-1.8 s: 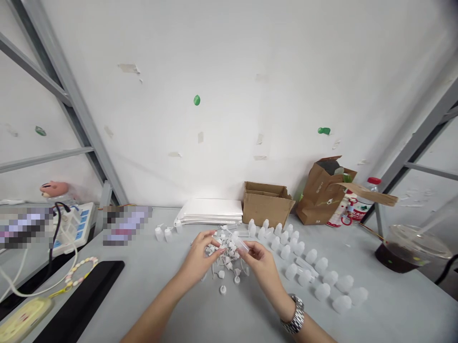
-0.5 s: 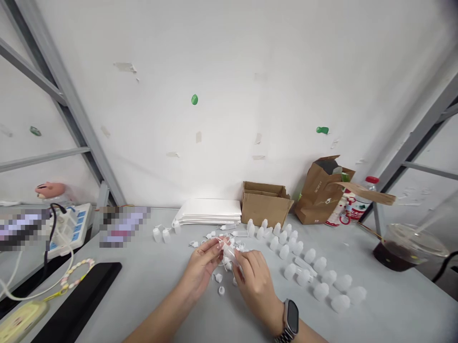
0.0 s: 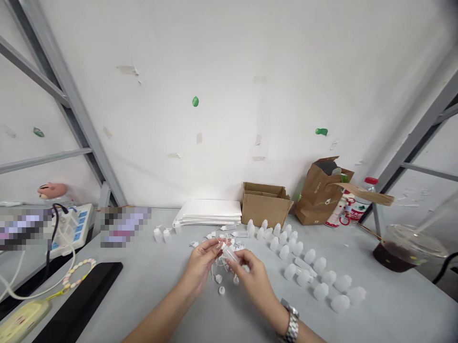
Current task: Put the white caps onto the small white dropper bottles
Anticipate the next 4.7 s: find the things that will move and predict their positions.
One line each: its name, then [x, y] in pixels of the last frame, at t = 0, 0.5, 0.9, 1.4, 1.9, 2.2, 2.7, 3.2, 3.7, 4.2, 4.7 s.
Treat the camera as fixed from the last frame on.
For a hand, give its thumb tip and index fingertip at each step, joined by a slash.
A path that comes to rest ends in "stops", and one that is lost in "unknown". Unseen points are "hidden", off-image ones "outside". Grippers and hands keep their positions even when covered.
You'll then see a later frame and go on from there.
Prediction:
white cap with thin tether: [223, 246] [219, 246] [221, 249] [223, 248] [227, 250] [221, 247] [227, 260] hidden hidden hidden [226, 254]
left hand: [223, 244]/[224, 240] [220, 241]/[220, 242] [222, 243]/[221, 246] [222, 243]/[223, 243] [224, 246]/[225, 243] [219, 242]/[221, 240] [229, 267]/[231, 258] [225, 264]/[230, 263] [222, 270]/[234, 270] [223, 273]/[237, 270] [228, 261]/[229, 242]
right hand: [230, 258]/[230, 263] [233, 251]/[234, 263] [237, 246]/[232, 264] [240, 244]/[234, 264] [240, 244]/[245, 268] [233, 249]/[230, 255] [242, 263]/[238, 259] [237, 259]/[230, 269] [239, 255]/[233, 260] [241, 251]/[231, 250] [241, 247]/[238, 266]

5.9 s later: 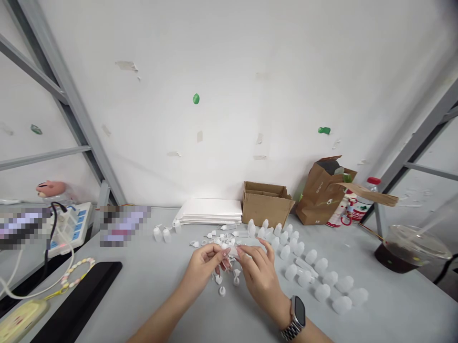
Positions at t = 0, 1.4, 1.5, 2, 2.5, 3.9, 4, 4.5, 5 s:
small white dropper bottle: [233, 252] [232, 248] [232, 249] [229, 253] [229, 255] [225, 225] [209, 217] [179, 223] [181, 223]
white cap with thin tether: [226, 249] [224, 243] [224, 244] [222, 248] [221, 249] [217, 218] [206, 211] [177, 217] [180, 219]
left hand: [229, 248]/[227, 261] [209, 234]/[215, 231] [211, 235]/[215, 231] [216, 241]/[221, 233] [217, 240]/[220, 233] [208, 241]/[202, 219] [212, 255]/[207, 229] [215, 267]/[220, 244] [194, 241]/[194, 231]
right hand: [248, 258]/[234, 252] [241, 259]/[239, 251] [240, 259]/[239, 251] [237, 262]/[235, 255] [239, 262]/[232, 258] [228, 226]/[229, 221] [211, 218]/[213, 217] [184, 229]/[186, 229] [239, 219]/[240, 218]

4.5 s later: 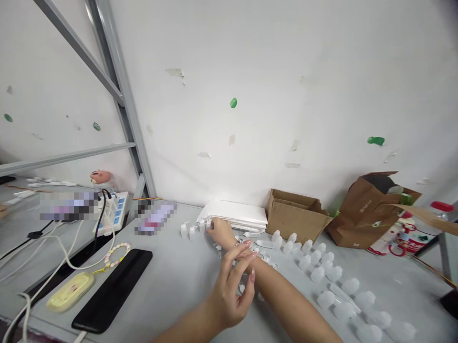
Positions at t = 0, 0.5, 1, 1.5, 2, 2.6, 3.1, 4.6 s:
left hand: [246, 277]/[256, 255] [225, 245]/[225, 235] [222, 238]/[221, 234] [216, 239]/[212, 239] [213, 237]/[209, 237] [229, 244]/[231, 235] [243, 265]/[254, 261] [246, 253]/[247, 250]
right hand: [208, 230]/[210, 230] [266, 228]/[267, 227] [268, 231]/[271, 233] unknown

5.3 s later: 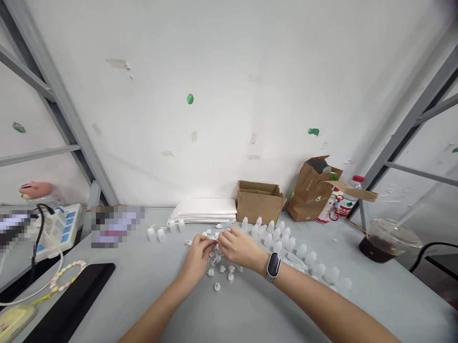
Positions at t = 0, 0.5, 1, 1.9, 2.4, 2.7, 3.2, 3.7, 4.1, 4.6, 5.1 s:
small white dropper bottle: hidden hidden [231, 235] [225, 250] [227, 248] [227, 247] [221, 249] stops
left hand: [211, 244]/[218, 244] [215, 247]/[219, 245] [212, 238]/[212, 231] [216, 241]/[216, 238] [220, 244]/[225, 237] [221, 244]/[224, 235] [217, 238]/[223, 238] [217, 239]/[224, 236] [218, 239]/[225, 237] [220, 240]/[227, 237] [218, 239]/[228, 242]
right hand: [224, 245]/[224, 247] [226, 243]/[226, 246] [230, 238]/[232, 241] [225, 253]/[223, 250] [226, 251]/[224, 246] [227, 251]/[226, 246] [223, 254]/[221, 249] [224, 254]/[222, 255] [223, 254]/[221, 251] [223, 256]/[221, 253] [223, 248]/[223, 262]

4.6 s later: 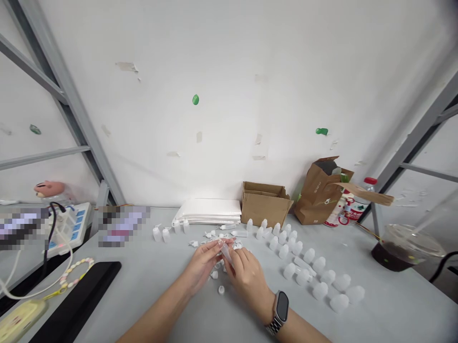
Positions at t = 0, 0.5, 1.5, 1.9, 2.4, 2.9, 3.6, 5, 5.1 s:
small white dropper bottle: [225, 252] [225, 251] [228, 253] [223, 249] [224, 251] [228, 248] [237, 236] [226, 253] [225, 252]
left hand: [224, 242]/[232, 239] [222, 241]/[233, 244] [222, 243]/[232, 242] [219, 237]/[227, 237] [221, 242]/[227, 237] [220, 238]/[231, 238] [223, 242]/[225, 238] stops
right hand: [227, 258]/[225, 255] [227, 251]/[227, 265] [233, 249]/[225, 262] [227, 254]/[223, 260] [227, 254]/[224, 261] [235, 246]/[228, 262] [241, 240]/[235, 251] [231, 250]/[223, 264] [229, 252]/[225, 264]

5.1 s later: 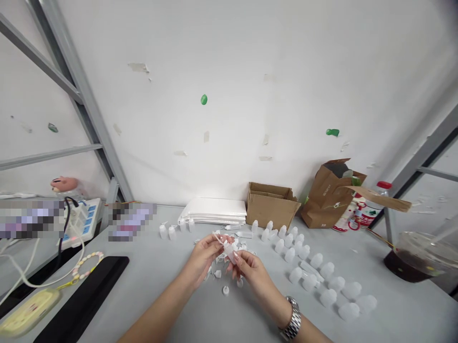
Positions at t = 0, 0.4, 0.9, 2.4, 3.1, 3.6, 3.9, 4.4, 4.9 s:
white cap with thin tether: [224, 244] [227, 243] [223, 246] [223, 246] [220, 253] [219, 257] [220, 251] [221, 250] [222, 248]
left hand: [225, 240]/[227, 240] [226, 241]/[228, 239] [224, 240]/[225, 240] [223, 239]/[227, 240] [226, 243]/[229, 246] [225, 242]/[226, 248] [223, 237]/[223, 231] [215, 232]/[221, 225] [217, 237]/[223, 229]
right hand: [235, 252]/[230, 264] [243, 243]/[233, 266] [239, 246]/[231, 270] [234, 253]/[234, 266] [233, 257]/[232, 264] [234, 264]/[232, 268] [232, 261]/[234, 268] [232, 257]/[235, 265] [232, 257]/[237, 267]

